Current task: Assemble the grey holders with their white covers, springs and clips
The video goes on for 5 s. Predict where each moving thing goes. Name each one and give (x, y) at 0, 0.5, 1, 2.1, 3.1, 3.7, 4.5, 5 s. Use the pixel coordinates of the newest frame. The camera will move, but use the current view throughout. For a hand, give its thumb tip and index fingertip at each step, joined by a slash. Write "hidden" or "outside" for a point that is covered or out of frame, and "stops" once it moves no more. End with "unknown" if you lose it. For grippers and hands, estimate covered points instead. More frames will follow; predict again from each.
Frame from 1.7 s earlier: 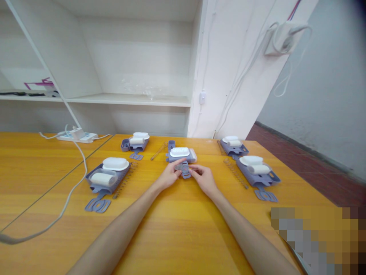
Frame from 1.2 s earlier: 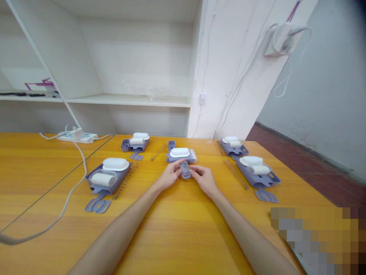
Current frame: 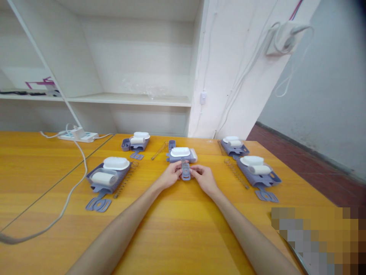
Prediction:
grey holder with white cover: (182, 155) (182, 155) (182, 155) (182, 155) (183, 156) (184, 156) (190, 161) (190, 163)
grey clip plate with spring: (186, 170) (187, 171) (185, 169) (183, 165) (169, 157) (167, 156) (169, 159) (169, 158)
left hand: (187, 171)/(190, 162) (188, 172)/(190, 161) (187, 171)/(188, 160) (184, 163)/(183, 164) (168, 156)/(170, 158) (165, 157)/(166, 157) (168, 156)/(167, 157) (165, 157)/(163, 156)
right hand: (189, 170)/(188, 169) (191, 170)/(188, 164) (188, 174)/(185, 166) (192, 167)/(190, 166) (191, 169)/(194, 158) (190, 170)/(196, 155) (194, 167)/(199, 155) (191, 171)/(199, 159)

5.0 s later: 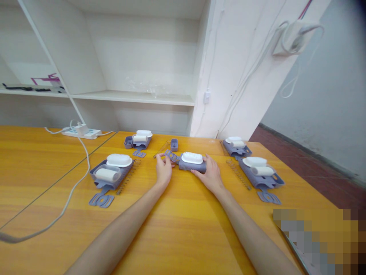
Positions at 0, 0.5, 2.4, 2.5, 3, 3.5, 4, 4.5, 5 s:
grey holder with white cover: (192, 162) (191, 163) (195, 160) (192, 161) (189, 163) (191, 162) (191, 161) (201, 157) (199, 159)
grey clip plate with spring: (172, 157) (171, 160) hidden (164, 157) (172, 159) (174, 158) (171, 157) (153, 156) hidden
right hand: (194, 170)/(202, 158) (192, 172)/(202, 157) (196, 169)/(205, 154) (195, 171)/(203, 154) (193, 173)/(200, 155) (194, 171)/(203, 154) (194, 171)/(202, 154) (200, 165)/(212, 154) (199, 166)/(210, 153)

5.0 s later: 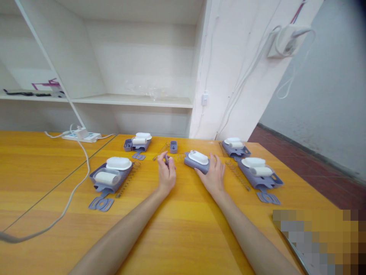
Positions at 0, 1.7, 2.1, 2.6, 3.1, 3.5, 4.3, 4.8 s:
grey clip plate with spring: hidden hidden (219, 167) (220, 170) (208, 165) (217, 166) (201, 156) (197, 158)
grey end cap: (174, 147) (179, 162) (187, 171) (192, 175) stops
long metal spring: (161, 152) (161, 152) (161, 152) (169, 156) (170, 159) (170, 162) (170, 165) (170, 165)

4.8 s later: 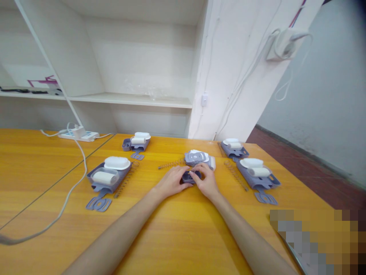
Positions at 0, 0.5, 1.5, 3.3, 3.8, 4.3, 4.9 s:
grey holder with white cover: (200, 159) (200, 159) (200, 159) (198, 159) (198, 160) (198, 160) (190, 164)
grey clip plate with spring: (196, 158) (185, 164) (191, 159) hidden (183, 153) (182, 152) hidden
grey end cap: (190, 177) (191, 177) (188, 170) hidden (165, 159) (159, 155) (171, 161)
long metal spring: (170, 165) (170, 165) (168, 159) (160, 147) stops
left hand: (192, 185)/(192, 171) (192, 184)/(191, 175) (189, 177)/(184, 169) unknown
right hand: (192, 172)/(191, 173) (189, 174)/(189, 174) (203, 165)/(199, 162) (204, 165)/(207, 159) (200, 170)/(208, 158) (199, 169)/(206, 156) (196, 174)/(199, 157)

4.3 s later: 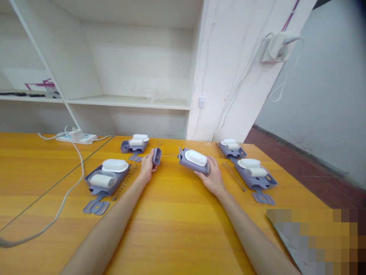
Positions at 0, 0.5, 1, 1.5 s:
grey holder with white cover: (195, 161) (188, 165) stops
grey end cap: (157, 157) (169, 162) stops
left hand: (155, 149)/(156, 157) (170, 156)/(171, 157) (173, 157)/(172, 153) (183, 174)/(172, 151)
right hand: (197, 171)/(204, 157) (194, 175)/(197, 159) stops

